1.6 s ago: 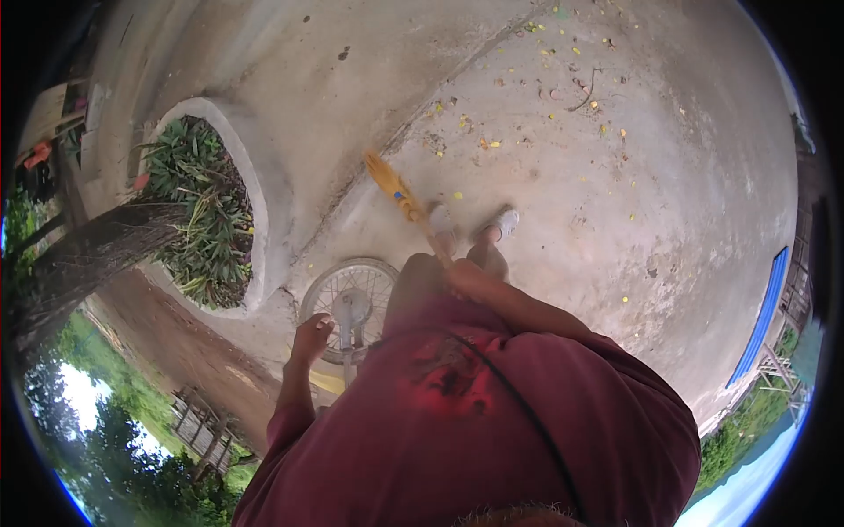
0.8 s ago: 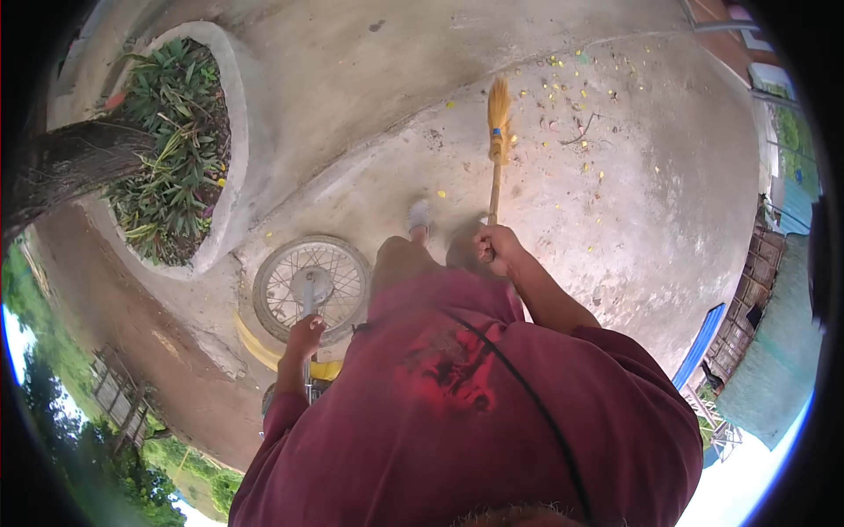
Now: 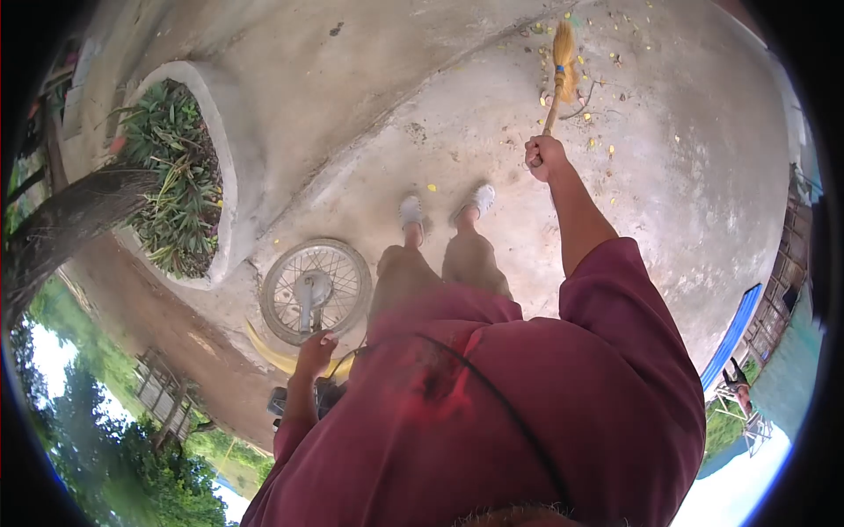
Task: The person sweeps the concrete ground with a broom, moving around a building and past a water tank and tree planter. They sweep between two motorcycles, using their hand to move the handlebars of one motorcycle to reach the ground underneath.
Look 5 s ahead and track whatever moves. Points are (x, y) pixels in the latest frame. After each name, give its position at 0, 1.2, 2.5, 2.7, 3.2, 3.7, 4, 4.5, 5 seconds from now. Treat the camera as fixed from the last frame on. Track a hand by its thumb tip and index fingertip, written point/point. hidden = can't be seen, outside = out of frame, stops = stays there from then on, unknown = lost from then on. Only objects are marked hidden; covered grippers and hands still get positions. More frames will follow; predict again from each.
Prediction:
yellow straw broom with wooden handle: (558, 87) (569, 110) (470, 223) (363, 216) (547, 251) (514, 277) (413, 283) (459, 357) (588, 368)
left hand: (335, 342)/(331, 334) (298, 207)/(295, 203) outside outside (654, 91)/(650, 91) (691, 140)/(688, 136) (680, 193)/(678, 188) (633, 339)/(631, 332) (668, 305)/(667, 298)
right hand: (531, 140)/(534, 141) (523, 185)/(521, 192) (380, 231)/(378, 239) (326, 191)/(320, 190) (515, 227)/(514, 227) (469, 227)/(465, 225) (408, 249)/(411, 248) (473, 342)/(475, 342) (539, 378)/(539, 372)

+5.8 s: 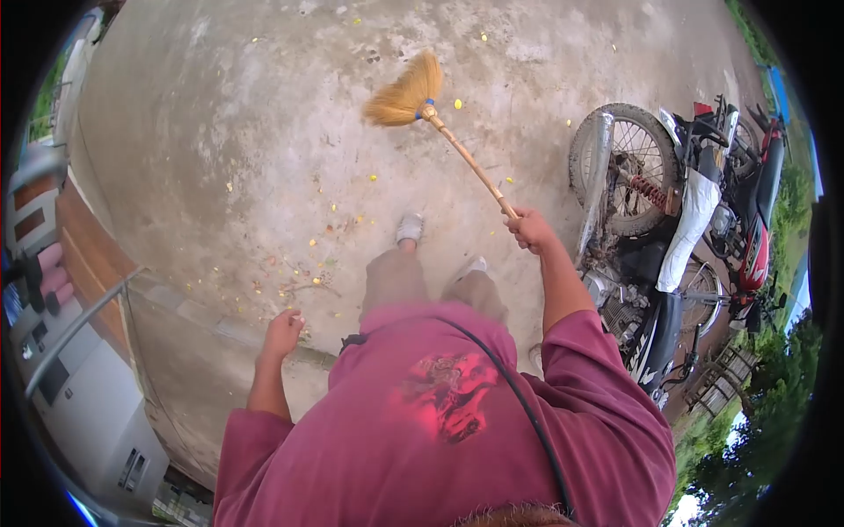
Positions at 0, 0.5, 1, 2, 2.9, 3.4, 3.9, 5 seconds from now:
yellow straw broom with wooden handle: (439, 125) (565, 247) (494, 22) (613, 36) (720, 29) (749, 172) (731, 186) (701, 336)
left hand: (302, 322)/(298, 316) (320, 271)/(314, 266) (369, 121)/(361, 115) outside outside (728, 49)/(724, 47) (763, 151)/(761, 153) (713, 309)/(714, 306)
right hand: (507, 224)/(504, 217) (568, 276)/(570, 281) (537, 117)/(530, 113) (610, 68)/(605, 72) (715, 51)/(709, 50) (738, 136)/(739, 137) (732, 155)/(733, 156) (728, 310)/(725, 302)

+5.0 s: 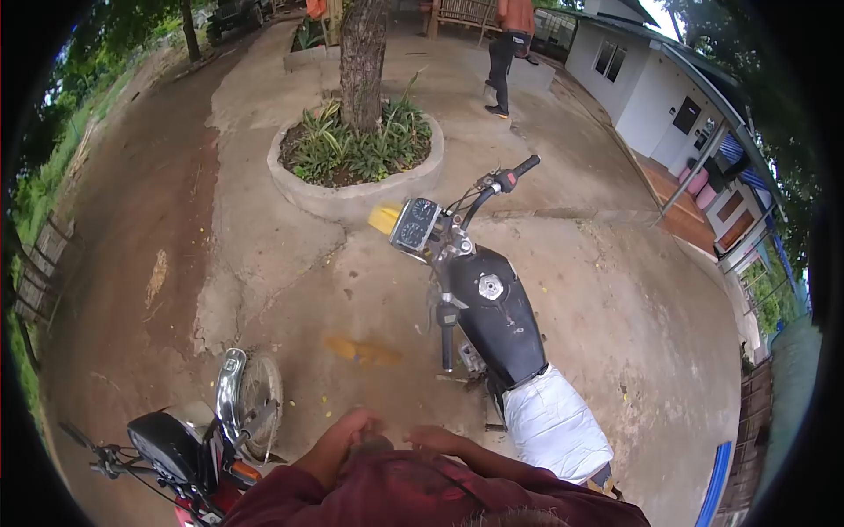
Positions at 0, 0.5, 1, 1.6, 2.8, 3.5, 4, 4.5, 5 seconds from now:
yellow straw broom with wooden handle: (363, 364) (315, 271) (258, 230) (280, 218) (352, 209) (357, 192) (327, 195) (374, 260) (374, 281)
left hand: (378, 417)/(379, 422) (283, 325)/(282, 331) (211, 256)/(206, 259) (267, 237)/(268, 240) (300, 201)/(299, 207) (333, 189)/(333, 192) (305, 200)/(304, 203) (313, 238)/(324, 239) (346, 271)/(342, 270)
right hand: (408, 434)/(409, 440) (442, 402)/(446, 406) (368, 334)/(376, 339) (322, 322)/(322, 325) (372, 312)/(370, 314) (364, 275)/(364, 275) (336, 312)/(333, 313) (351, 388)/(349, 389) (324, 352)/(323, 355)

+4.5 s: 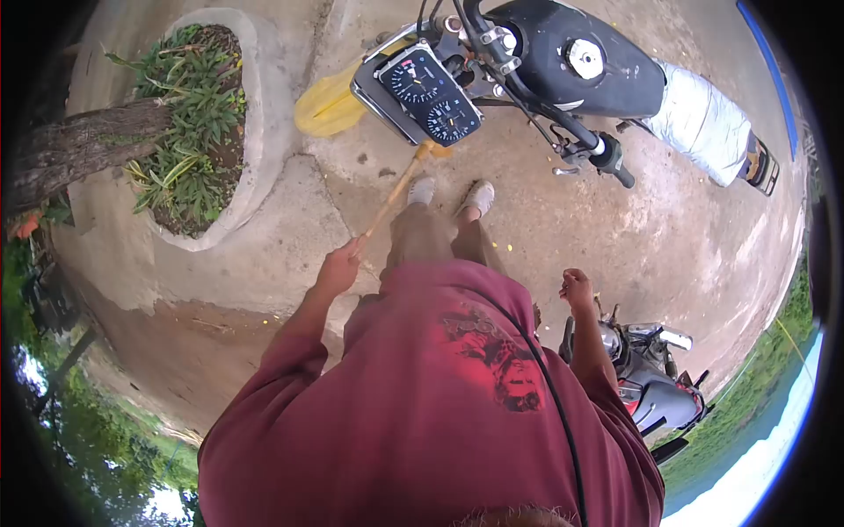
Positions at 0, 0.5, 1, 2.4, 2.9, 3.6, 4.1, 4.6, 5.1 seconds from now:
yellow straw broom with wooden handle: (413, 167) (424, 165) (433, 164) (591, 270) (424, 309) (585, 296) (516, 275) (650, 199) (647, 163)
left hand: (357, 257)/(359, 237) (398, 201)/(392, 204) (361, 230)/(363, 218) (518, 323)/(510, 309) (631, 187)/(650, 174) (618, 196)/(642, 173) (618, 193)/(643, 172) (627, 185)/(650, 158) (629, 174)/(646, 146)
right hand: (566, 275)/(563, 275) (517, 285)/(515, 284) (500, 337)/(498, 337) (528, 293)/(521, 289) (351, 343)/(344, 344) (527, 328)/(524, 323) (482, 298)/(476, 300) (612, 243)/(605, 239) (638, 182)/(644, 188)

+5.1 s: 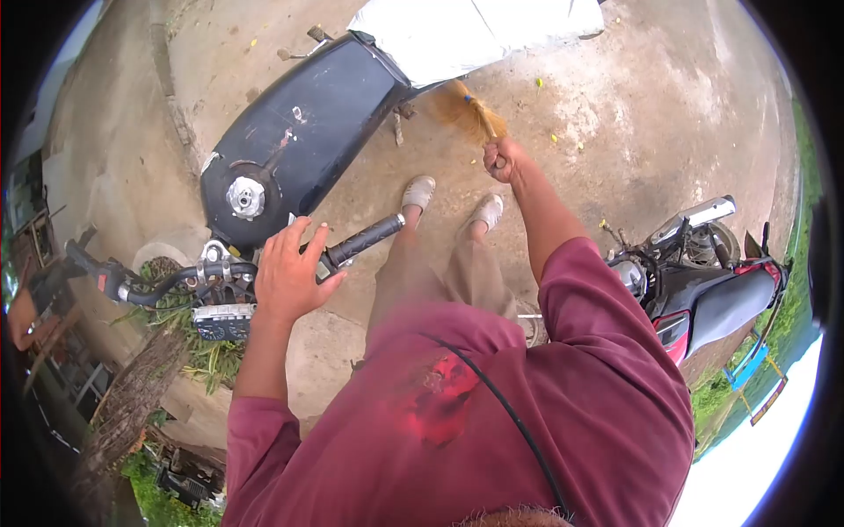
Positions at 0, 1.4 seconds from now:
yellow straw broom with wooden handle: (477, 112) (615, 198)
left hand: (336, 273)/(324, 228) (353, 277)/(338, 239)
right hand: (486, 142)/(494, 144) (574, 294)/(572, 293)

